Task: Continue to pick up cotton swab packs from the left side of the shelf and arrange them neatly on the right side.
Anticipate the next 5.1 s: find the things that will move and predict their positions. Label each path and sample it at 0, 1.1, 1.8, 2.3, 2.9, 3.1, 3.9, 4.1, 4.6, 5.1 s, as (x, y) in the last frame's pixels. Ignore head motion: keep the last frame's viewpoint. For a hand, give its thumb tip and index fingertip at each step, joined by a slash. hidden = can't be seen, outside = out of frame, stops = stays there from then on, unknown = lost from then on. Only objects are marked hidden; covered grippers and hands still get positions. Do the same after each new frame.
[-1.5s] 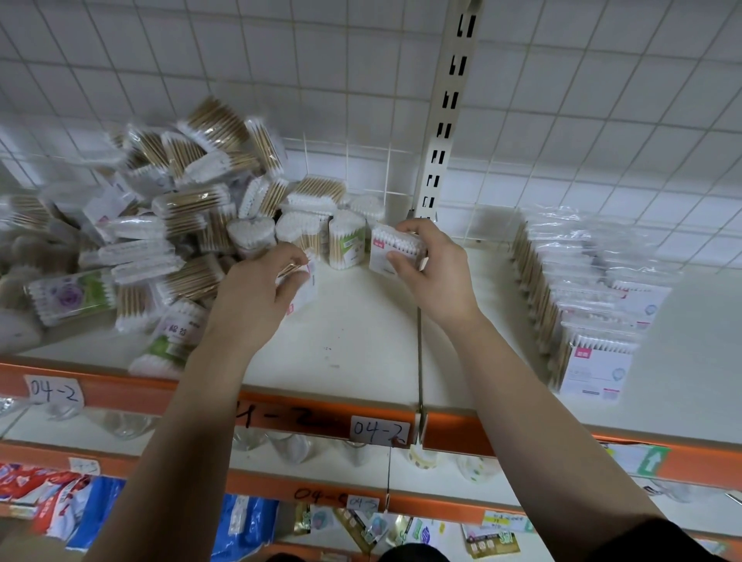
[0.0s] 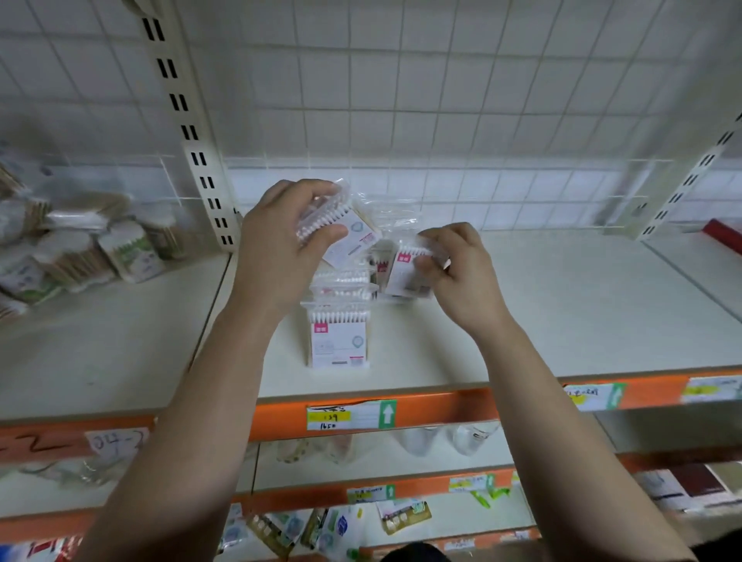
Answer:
flat swab pack with pink logo: (342, 229) (415, 304) (407, 305) (400, 308) (392, 312) stops
left hand: (340, 226)/(333, 187) (421, 306)/(415, 279) (409, 286)/(407, 255) (257, 267)/(253, 253) (2, 328)/(12, 312) outside outside outside outside outside
right hand: (427, 259)/(421, 237) (457, 265)/(441, 258) (443, 241)/(429, 234) (287, 235)/(273, 221) (71, 283)/(53, 272) outside outside outside outside outside

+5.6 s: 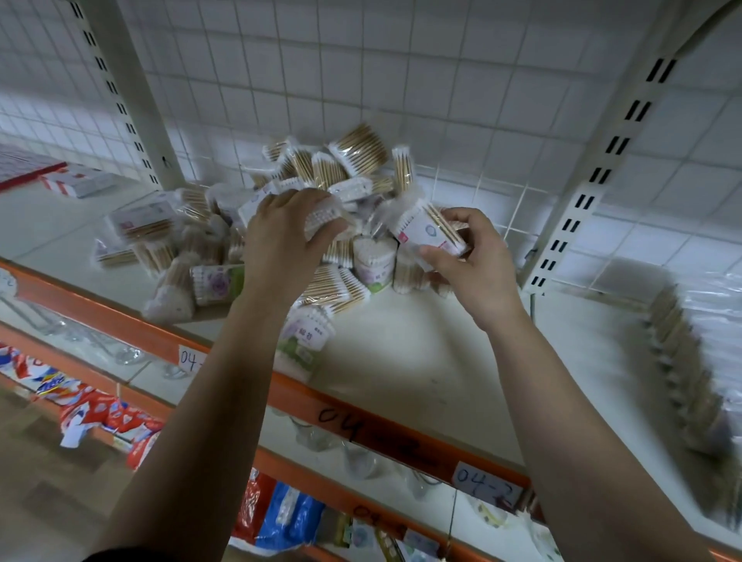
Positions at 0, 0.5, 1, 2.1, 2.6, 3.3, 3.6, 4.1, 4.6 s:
flat swab pack with pink logo: (427, 228) (539, 258) outside outside outside outside hidden hidden hidden
flat swab pack with pink logo: (325, 217) (446, 253) (711, 312) outside outside outside outside outside outside
left hand: (341, 219)/(327, 199) (460, 242)/(444, 205) (740, 303)/(724, 256) outside outside outside outside outside outside
right hand: (423, 247)/(439, 220) (540, 271)/(558, 247) outside outside outside outside outside outside outside

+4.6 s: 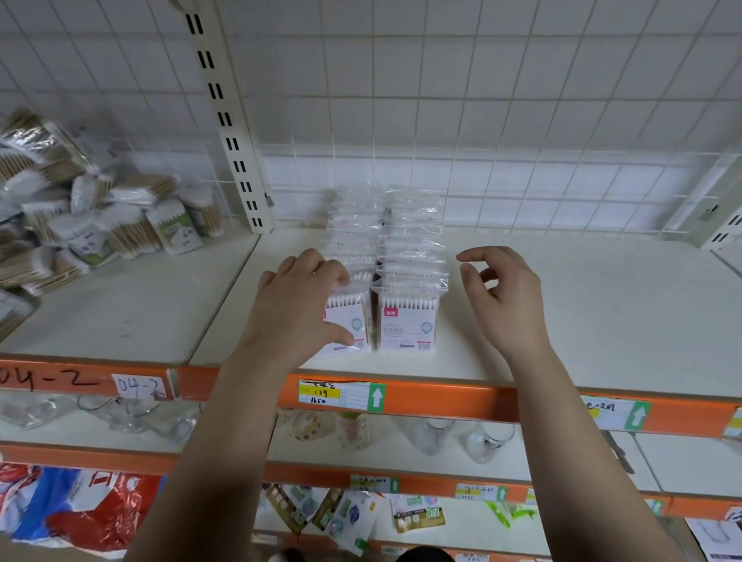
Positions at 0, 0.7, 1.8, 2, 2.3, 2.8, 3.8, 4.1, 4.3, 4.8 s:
swab tub with green label: (173, 226) (173, 226) (173, 226) (169, 227) (165, 229) (173, 233) (356, 153) (450, 169) (471, 205) (474, 216)
swab tub with green label: (129, 231) (129, 231) (129, 231) (129, 231) (130, 228) (130, 232) (254, 174) (338, 162) (370, 169) (419, 170)
left hand: (356, 338)/(346, 280) (337, 293)/(329, 257) (77, 257)/(81, 240) (91, 243)/(93, 222) (103, 235)/(113, 204) (124, 235)/(118, 212) (266, 178)/(246, 142) (354, 166)/(328, 133) (393, 177)/(369, 135) (430, 186)/(414, 138)
right hand: (470, 267)/(457, 259) (440, 212)/(425, 205) (158, 222)/(145, 200) (162, 228)/(147, 203) (165, 231)/(151, 213) (160, 233)/(167, 203) (354, 149)/(358, 113) (453, 168)/(459, 141) (471, 204)/(480, 186) (474, 217)/(483, 200)

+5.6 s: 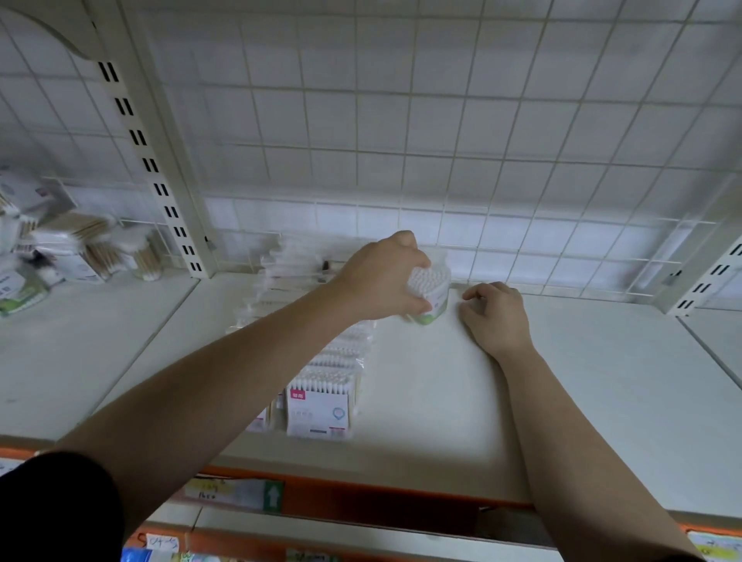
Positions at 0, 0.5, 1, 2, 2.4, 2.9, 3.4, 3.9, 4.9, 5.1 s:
swab tub with green label: (14, 286) (14, 286) (14, 286) (14, 286) (14, 286) (16, 277) (34, 271) (24, 269) (250, 225) (298, 230)
swab tub with green label: (138, 251) (138, 251) (138, 251) (138, 251) (138, 251) (141, 252) (150, 262) (128, 275) (359, 221) (410, 255)
left hand: (429, 307)/(426, 265) (426, 304)/(422, 272) (423, 274)/(421, 247) (10, 263)/(27, 248) outside outside outside (4, 276)/outside (258, 230)/(247, 186) (310, 236)/(297, 190)
right hand: (466, 308)/(466, 302) (470, 307)/(464, 302) (469, 268)/(447, 257) (92, 238)/(86, 229) (55, 268)/(51, 251) (108, 260)/(112, 231) (128, 266)/(121, 248) (101, 270)/(109, 242) (352, 226)/(365, 181) (407, 260)/(413, 213)

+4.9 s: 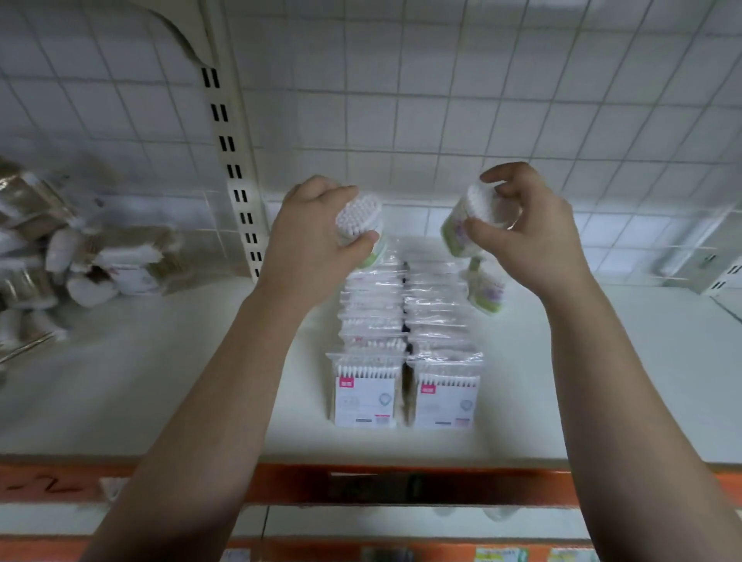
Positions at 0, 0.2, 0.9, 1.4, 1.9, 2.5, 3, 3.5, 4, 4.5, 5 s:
swab tub with green label: (362, 228) (414, 231) (506, 264) (544, 306) (544, 331) (551, 332) (507, 341) stops
swab tub with green label: (475, 220) (517, 251) (506, 306) (502, 302) stops
left hand: (380, 233)/(360, 190) (434, 236)/(410, 193) (527, 272)/(494, 228) (558, 327)/(529, 285) (550, 357)/(527, 318) (554, 318)/(521, 295) (351, 264)/(343, 270) (78, 320)/(85, 320) outside outside (5, 372)/outside
right hand: (475, 226)/(485, 183) (521, 255)/(524, 211) (508, 317)/(511, 278) (542, 320)/(539, 298) (540, 324)/(539, 315) (561, 289)/(551, 273) (422, 241)/(415, 227) (176, 284)/(170, 272) (59, 340)/(53, 327) (91, 311)/(84, 301) (118, 273)/(115, 266)

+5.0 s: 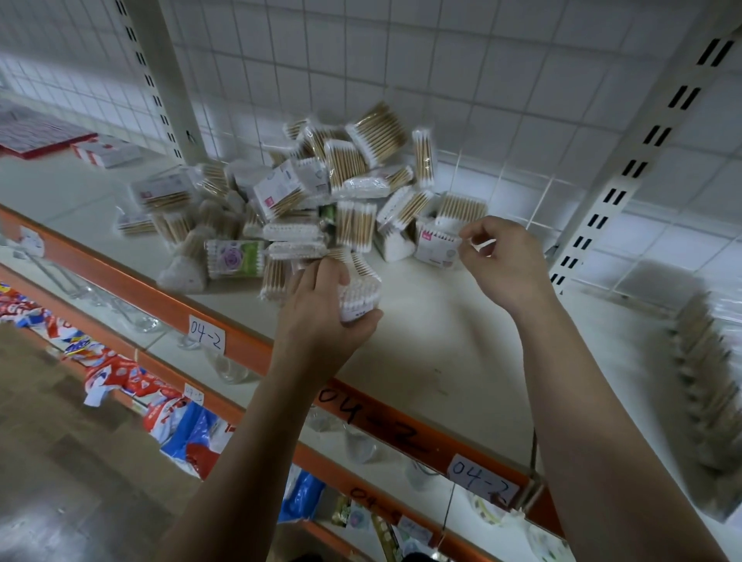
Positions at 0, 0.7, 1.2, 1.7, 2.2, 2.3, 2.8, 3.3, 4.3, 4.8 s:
heart-shaped swab tub: (357, 298) (354, 296) (391, 283) (525, 291) outside outside outside (705, 308) (659, 314) outside
small swab pack with pink logo: (460, 214) (463, 215) (489, 216) (606, 256) outside outside outside outside (709, 296) outside
left hand: (374, 312)/(342, 281) (371, 310)/(346, 272) (417, 300)/(389, 256) (552, 315)/(518, 259) outside outside outside outside/(686, 272) (693, 340)/(652, 283) outside
right hand: (463, 246)/(458, 236) (464, 241)/(468, 214) (489, 233)/(500, 219) (590, 270)/(607, 262) outside outside outside outside (681, 289)/(673, 276) outside

